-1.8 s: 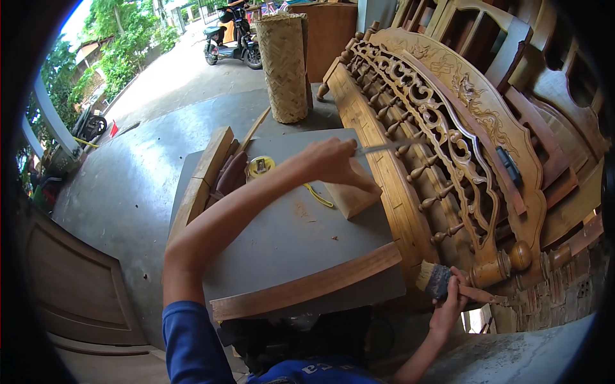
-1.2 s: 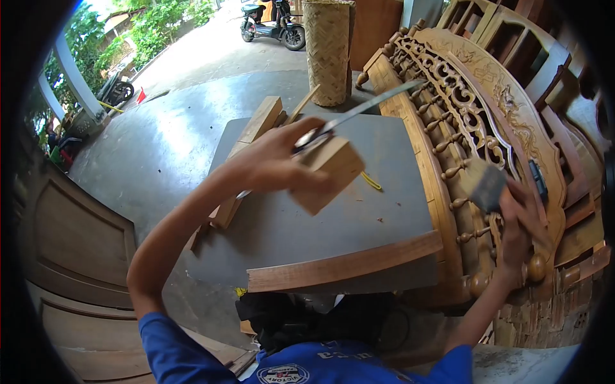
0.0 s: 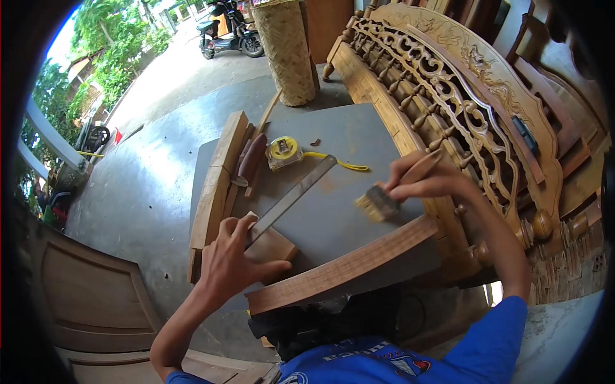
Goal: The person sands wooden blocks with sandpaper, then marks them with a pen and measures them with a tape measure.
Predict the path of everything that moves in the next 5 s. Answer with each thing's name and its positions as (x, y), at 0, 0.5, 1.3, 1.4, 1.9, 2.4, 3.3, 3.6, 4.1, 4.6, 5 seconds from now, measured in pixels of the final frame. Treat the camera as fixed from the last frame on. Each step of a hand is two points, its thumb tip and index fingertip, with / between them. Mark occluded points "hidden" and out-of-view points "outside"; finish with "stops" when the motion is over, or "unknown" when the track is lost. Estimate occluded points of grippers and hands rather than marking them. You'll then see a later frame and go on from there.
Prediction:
steel ruler: (288, 200) (303, 119) (216, 108) (213, 105) (221, 125) (228, 116) (255, 97) (262, 92) (323, 101) (317, 115) (304, 118)
paintbrush: (394, 190) (340, 189) (301, 150) (291, 169) (319, 90) (308, 138) (345, 139) (349, 104) (409, 112) (445, 147) (423, 163)
yellow tape measure: (283, 152) (291, 148) (231, 142) (229, 140) (238, 157) (245, 154) (278, 119) (283, 114) (315, 135) stops
blue and clear pen: hidden hidden (216, 119) (212, 119) (223, 133) hidden hidden hidden hidden hidden hidden
left hand: (280, 263)/(254, 213) (304, 162)/(285, 138) (228, 119)/(236, 134) (225, 117)/(235, 133) (229, 129)/(243, 145) (235, 126)/(248, 145) (271, 88)/(276, 124) (283, 83)/(282, 112) (332, 121)/(310, 120) (329, 131)/(303, 131) (314, 122)/(296, 132)
right hand: (396, 196)/(395, 191) (346, 190)/(342, 184) (303, 147)/(300, 143) (293, 166)/(290, 163) (305, 98)/(309, 94) (312, 121)/(313, 118) (352, 131)/(351, 127) (354, 101)/(355, 99) (392, 115)/(394, 118) (438, 143)/(440, 141) (428, 153)/(424, 148)

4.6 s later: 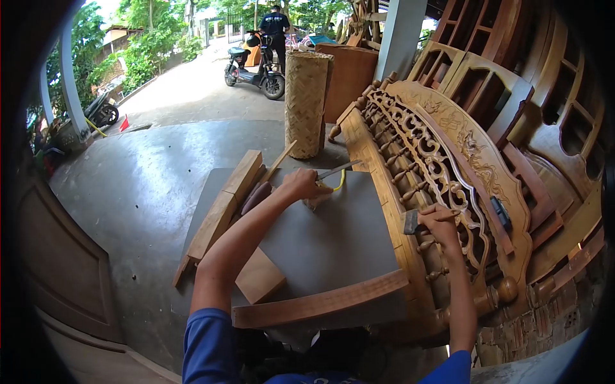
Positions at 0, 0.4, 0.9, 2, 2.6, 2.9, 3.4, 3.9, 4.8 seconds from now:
steel ruler: (325, 175) (313, 174) (298, 186) stops
square wooden block: (258, 276) (258, 276) (258, 276) (356, 211) (339, 210) stops
paintbrush: (426, 219) (405, 230) (353, 227) stops
thick reddish wooden beam: (325, 303) (325, 303) (325, 303) (330, 309) (340, 272) (339, 271) (341, 272) (340, 272) (333, 251)
short wooden stick: hidden hidden hidden hidden (263, 208) (263, 208) (263, 208) (266, 213) (220, 279)
maroon sandpaper roll: (256, 199) (256, 199) (256, 199) (256, 199) (250, 204) hidden hidden hidden (252, 217)
left hand: (331, 191)/(309, 185) (320, 179)/(302, 184) (273, 247)/(286, 227) (370, 222)/(350, 195) (261, 199)/(262, 192) (256, 224)/(254, 220) (261, 216)/(260, 214) (260, 218)/(254, 210) (253, 288)/(251, 279)
right hand: (421, 215)/(423, 214) (410, 222)/(408, 218) (377, 246)/(379, 227) (327, 323)/(331, 289) (337, 287)/(338, 252) (337, 286)/(339, 252) (337, 286)/(339, 252) (337, 285)/(340, 252) (303, 269)/(310, 231)

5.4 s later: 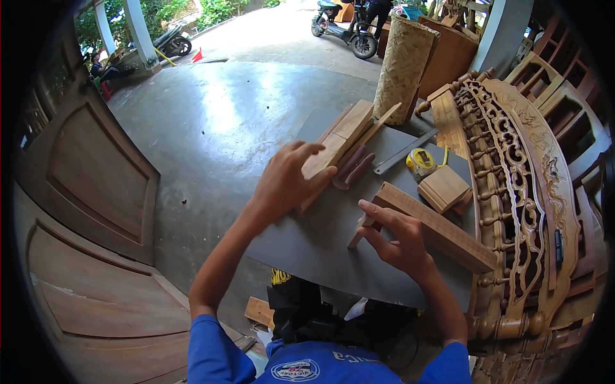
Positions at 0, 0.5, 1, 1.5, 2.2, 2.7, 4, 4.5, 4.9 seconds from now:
short wooden stick: (361, 228) (389, 230) (385, 225) (363, 209) (365, 233) (367, 228) (355, 221) (354, 219) (363, 241)
medium wooden stick: hidden (349, 157) (349, 157) (349, 157) (350, 158) (345, 158) (351, 156) (351, 152) (381, 163)
thick pale wooden beam: (336, 142) (317, 120) (311, 131) (315, 138) stops
left hand: (331, 179)/(323, 153) (308, 147)/(307, 118) (302, 154)/(302, 129) (312, 160)/(313, 140) (346, 157)/(339, 157) (350, 147)/(340, 150) (346, 221)/(352, 203) (344, 226)/(351, 214) (355, 242)/(363, 234)
right hand: (361, 232)/(360, 201) (363, 239)/(373, 218) (363, 237)/(373, 208) (351, 237)/(357, 222) (357, 247)/(361, 235) (357, 246)/(362, 234) (350, 242)/(347, 222) (348, 243)/(346, 221) (361, 261)/(365, 226)

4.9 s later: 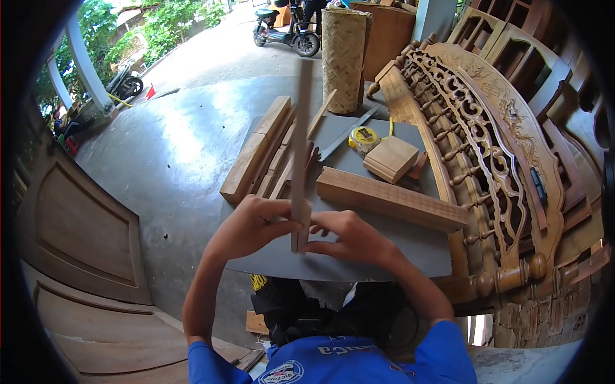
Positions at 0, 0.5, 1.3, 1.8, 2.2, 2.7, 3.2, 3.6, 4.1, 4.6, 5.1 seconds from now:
yellow tape measure: (363, 139) (363, 139) (370, 143) (365, 227) (362, 288) (422, 257) (391, 240) (382, 241) stops
short wooden stick: (305, 226) (329, 254) (323, 246) (323, 246) (323, 246) (323, 246) (323, 246) (327, 245) stops
medium wooden stick: (301, 149) (372, 244) (349, 235) stops
left hand: (296, 228)/(303, 219) (343, 247)/(335, 242) (355, 158)/(383, 139) (362, 248)/(369, 197) (340, 295)/(341, 276) (287, 269)/(288, 266) (283, 249)/(279, 242) (290, 250)/(288, 246) stops
right hand: (311, 246)/(306, 212) (452, 247)/(461, 240) (417, 251)/(418, 249) (359, 269)/(373, 252) (361, 305)/(352, 280) (421, 282)/(417, 251) (390, 254)/(386, 234) (381, 255)/(376, 232) stops

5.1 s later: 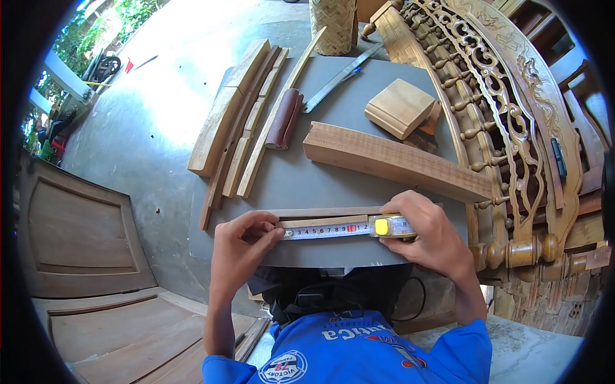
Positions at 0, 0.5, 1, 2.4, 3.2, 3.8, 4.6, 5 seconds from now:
steel ruler: (341, 77) (341, 77) (341, 77) (339, 80) (339, 99) (342, 90) stops
yellow tape measure: (393, 227) (393, 232) (394, 228) (397, 227) (397, 227) (397, 227) (396, 231) (393, 241)
blue and clear pen: (348, 76) (348, 76) (348, 76) (348, 76) (348, 76) (446, 65) (425, 230) (415, 247)
left hand: (279, 231)/(276, 224) (280, 237)/(278, 231) (280, 236)/(281, 231) (280, 227)/(282, 219) (278, 224)/(281, 217) (279, 225)/(282, 218) (277, 239)/(275, 232) (281, 246)/(274, 230)
right hand: (384, 237)/(388, 212) (386, 245)/(382, 218) (382, 250)/(385, 197) (350, 83)/(349, 73) (371, 95)/(366, 85) (462, 21)/(447, 22) (397, 250)/(409, 218) (391, 258)/(406, 232)

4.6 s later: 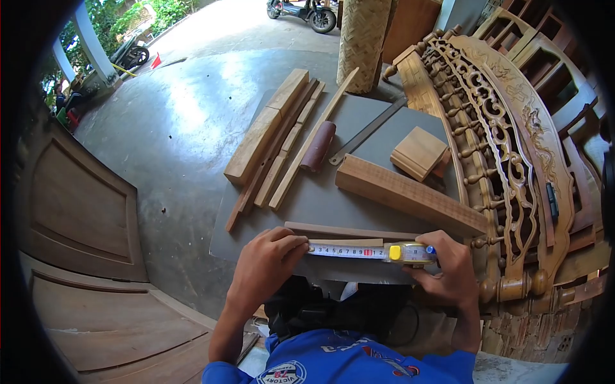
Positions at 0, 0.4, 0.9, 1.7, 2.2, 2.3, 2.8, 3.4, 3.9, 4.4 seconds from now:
yellow tape measure: (406, 252) (401, 263) (400, 271) (407, 280) (436, 270) (429, 269) (410, 274) (409, 272) (409, 275) (422, 311)
short wooden stick: (344, 242) (341, 243) (344, 248) (350, 255) (298, 207) (271, 163) (290, 162) stops
long pale pointed wooden strip: (311, 137) (311, 137) (311, 137) (311, 137) (311, 137) (311, 137) (315, 130) (313, 128) (418, 175) (414, 270)
blue and clear pen: (430, 252) (421, 267) (418, 283) (433, 288) (470, 281) (460, 277) (436, 276) (435, 273) (432, 275) (462, 309)
left hand: (304, 249)/(302, 243) (305, 257)/(302, 241) (298, 255)/(305, 246) (308, 266)/(315, 254) (260, 238)/(256, 226) (245, 204)/(239, 192) (286, 198)/(279, 182) (238, 197)/(251, 193) (276, 236)/(302, 235) (317, 257)/(328, 255)
right hand: (406, 268)/(420, 240) (399, 276)/(416, 253) (398, 284)/(417, 263) (399, 295)/(425, 267) (425, 286)/(456, 261) (420, 285)/(449, 260) (403, 290)/(427, 262) (404, 289)/(426, 261) (401, 291)/(425, 264) (415, 328)/(440, 292)

